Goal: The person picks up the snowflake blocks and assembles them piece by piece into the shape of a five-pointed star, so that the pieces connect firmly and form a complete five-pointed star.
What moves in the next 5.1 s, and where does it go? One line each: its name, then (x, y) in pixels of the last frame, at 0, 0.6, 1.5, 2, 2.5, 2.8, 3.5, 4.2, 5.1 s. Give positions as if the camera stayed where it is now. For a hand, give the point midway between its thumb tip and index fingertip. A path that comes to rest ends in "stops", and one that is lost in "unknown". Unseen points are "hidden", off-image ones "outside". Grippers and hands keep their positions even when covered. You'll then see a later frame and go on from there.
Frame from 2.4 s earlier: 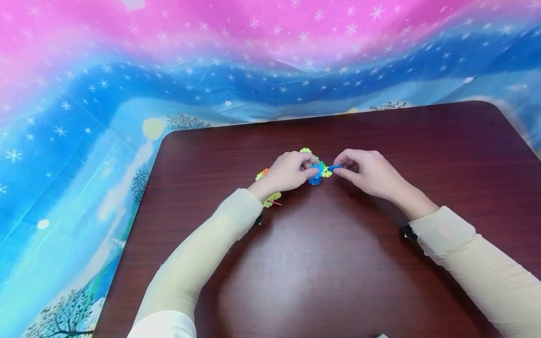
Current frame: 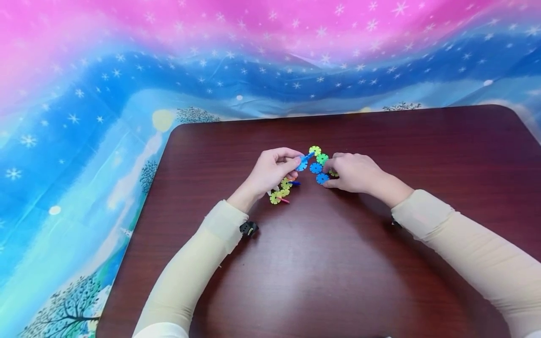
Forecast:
blue snowflake disc: (302, 164) (302, 165) (312, 168) (311, 170) (310, 166) (303, 171) (304, 174) (304, 176) (308, 182)
blue snowflake disc: (309, 157) (308, 157) (319, 161) (318, 160) (318, 158) (310, 162) (311, 169) (311, 172) (314, 176)
blue snowflake disc: (322, 178) (322, 176) (326, 168) (323, 167) (323, 165) (314, 169) (314, 176) (315, 179) (319, 183)
left hand: (306, 159) (306, 160) (317, 164) (315, 164) (315, 161) (307, 165) (307, 170) (308, 173) (313, 177)
right hand: (327, 181) (326, 176) (331, 171) (327, 172) (324, 168) (339, 166) (340, 170) (341, 166) (331, 167)

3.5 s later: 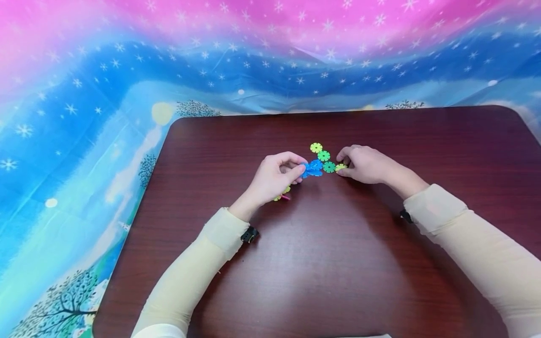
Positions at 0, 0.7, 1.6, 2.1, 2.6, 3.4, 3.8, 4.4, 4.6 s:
blue snowflake disc: (306, 171) (306, 174) (311, 179) (306, 175) (286, 180) (259, 172) (264, 175) (267, 175) (270, 178)
blue snowflake disc: (317, 174) (317, 177) (322, 181) (319, 179) (297, 176) (267, 167) hidden hidden hidden
yellow snowflake disc: (341, 168) (338, 164) (330, 164) (325, 163) (299, 160) (269, 152) (275, 155) (279, 156) (283, 159)
yellow, orange and navy snowflake piece: (295, 181) (295, 181) (295, 181) (295, 181) (295, 181) (289, 178) (294, 180) (303, 178) (304, 171)
left hand: (309, 168) (310, 170) (315, 175) (320, 171) (297, 168) (268, 159) (274, 163) (277, 164) (282, 167)
right hand: (342, 168) (343, 164) (334, 165) (331, 164) (323, 157) (292, 179) (298, 177) (305, 179) (307, 172)

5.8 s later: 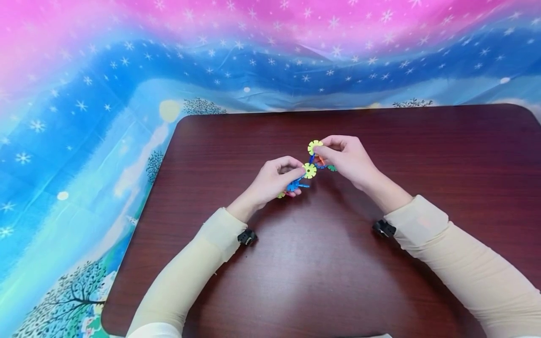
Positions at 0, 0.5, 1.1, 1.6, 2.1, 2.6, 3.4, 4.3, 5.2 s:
blue snowflake disc: (293, 186) (290, 185) (293, 187) (294, 186) (291, 182) (291, 182) (297, 187) (299, 194) (296, 198)
yellow, orange and navy snowflake piece: (315, 149) (312, 151) (313, 152) (313, 150) (305, 145) (304, 146) (304, 148) (301, 154) (300, 157)
green snowflake disc: (332, 167) (332, 167) (332, 167) (332, 167) (332, 165) (334, 167) (326, 160) (320, 162) (316, 166)
left hand: (309, 171) (307, 171) (309, 172) (310, 171) (305, 164) (304, 165) (308, 168) (302, 153) (302, 156)
right hand: (316, 149) (315, 147) (316, 146) (320, 146) (338, 161) (340, 166) (330, 158) (325, 161) (320, 166)

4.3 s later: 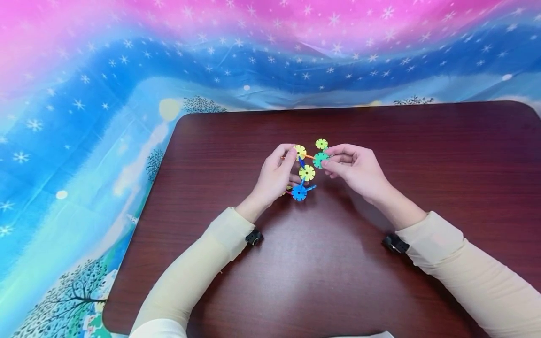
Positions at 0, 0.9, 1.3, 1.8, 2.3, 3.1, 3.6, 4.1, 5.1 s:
blue snowflake disc: (299, 192) (296, 197) (276, 189) (251, 183) (250, 185) (258, 191) (262, 193) (270, 193) (281, 200)
blue snowflake disc: (303, 183) (300, 186) (279, 178) hidden hidden hidden hidden hidden (284, 190)
blue snowflake disc: (310, 188) (308, 192) (286, 183) (261, 176) (260, 179) (269, 186) (273, 190) (281, 190) (291, 195)
yellow snowflake disc: (307, 173) (305, 176) (284, 167) (258, 163) (261, 167) (272, 173) (277, 179) (284, 177) (288, 180)
yellow, orange and navy snowflake piece: (301, 153) (300, 155) (277, 149) (255, 147) (259, 151) (270, 155) (275, 158) (281, 158) (280, 161)
green snowflake disc: (320, 161) (316, 165) (293, 154) (269, 152) (272, 159) (283, 165) (289, 169) (297, 168) (301, 167)
yellow and pink snowflake piece: (288, 191) (288, 191) (288, 191) (282, 190) (289, 196) (305, 196) (306, 181) (315, 158) (316, 160)
left hand: (302, 151) (302, 154) (278, 147) (256, 146) (261, 146) (282, 156) (288, 163) (295, 163) (299, 166)
right hand: (325, 159) (320, 164) (317, 161) (288, 187) (294, 193) (304, 191) (308, 178) (323, 151) (323, 151)

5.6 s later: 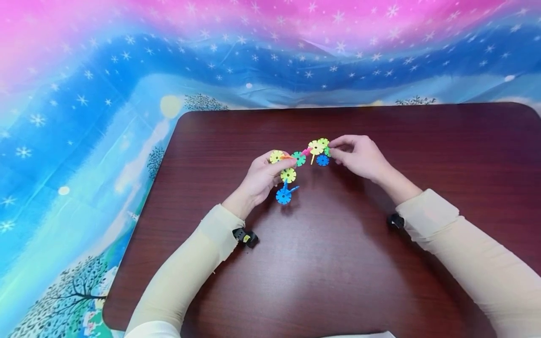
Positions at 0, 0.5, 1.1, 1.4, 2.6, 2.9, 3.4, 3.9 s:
blue snowflake disc: (283, 196) (282, 196) (283, 195) (284, 195) (312, 198) (316, 213) (321, 216) (305, 198)
blue snowflake disc: (286, 186) (285, 186) (286, 185) (286, 184) (309, 190) (311, 202) (316, 206) (297, 189)
blue snowflake disc: (293, 190) (292, 190) (293, 189) (294, 188) (318, 189) (321, 200) (326, 203) (306, 184)
yellow snowflake disc: (288, 175) (287, 175) (288, 175) (288, 173) (307, 181) (306, 192) (310, 195) (290, 179)
yellow, orange and navy snowflake piece: (277, 157) (276, 157) (276, 156) (277, 155) (288, 171) (289, 186) (292, 190) (272, 178)
green snowflake disc: (298, 159) (297, 160) (298, 159) (298, 156) (307, 162) (303, 171) (306, 174) (282, 160)
yellow and pink snowflake piece: (314, 148) (314, 149) (314, 148) (313, 145) (308, 141) (300, 150) (301, 153) (276, 142)
blue snowflake disc: (323, 160) (322, 160) (325, 163) (323, 162) (325, 156) (319, 162) (319, 164) (294, 148)
left hand: (296, 159) (295, 158) (294, 157) (295, 156) (307, 162) (309, 159) (310, 158) (284, 146)
right hand: (331, 149) (327, 159) (328, 165) (327, 162) (330, 155) (325, 160) (324, 162) (317, 149)

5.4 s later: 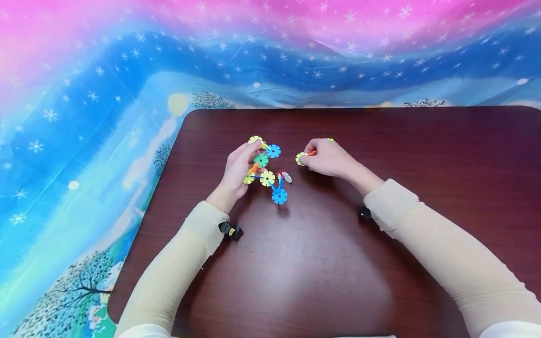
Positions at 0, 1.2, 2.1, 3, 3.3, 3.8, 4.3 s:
blue snowflake disc: (280, 196) (322, 209) (330, 204) (323, 198) (325, 198) (333, 196) (339, 197)
blue snowflake disc: (274, 187) (315, 199) (322, 197) (315, 191) (317, 191) (324, 190) (330, 191)
blue snowflake disc: (281, 183) (324, 196) (330, 191) (322, 186) (324, 186) (331, 184) (337, 184)
yellow snowflake disc: (267, 178) (308, 189) (314, 189) (306, 184) (307, 184) (315, 182) (320, 184)
yellow, orange and navy snowflake piece: (249, 177) (289, 188) (292, 190) (285, 187) (287, 187) (294, 186) (299, 188)
green snowflake disc: (261, 161) (302, 173) (303, 173) (296, 169) (297, 169) (304, 168) (309, 169)
yellow and pink snowflake piece: (256, 143) (294, 151) (292, 151) (283, 151) (284, 151) (289, 149) (292, 151)
blue snowflake disc: (273, 151) (313, 159) (312, 158) (303, 153) (305, 153) (310, 151) (314, 151)
yellow, white and orange snowflake piece: (304, 157) (335, 153) (331, 149) (320, 146) (322, 146) (329, 142) (330, 140)
light green snowflake disc: hidden hidden hidden (338, 153) (339, 156) (333, 162) (332, 162)
left hand: (264, 143) (311, 159) (313, 156) (303, 154) (305, 153) (311, 152) (314, 153)
right hand: (307, 159) (342, 145) (342, 139) (341, 154) (343, 156) (337, 161) (336, 161)

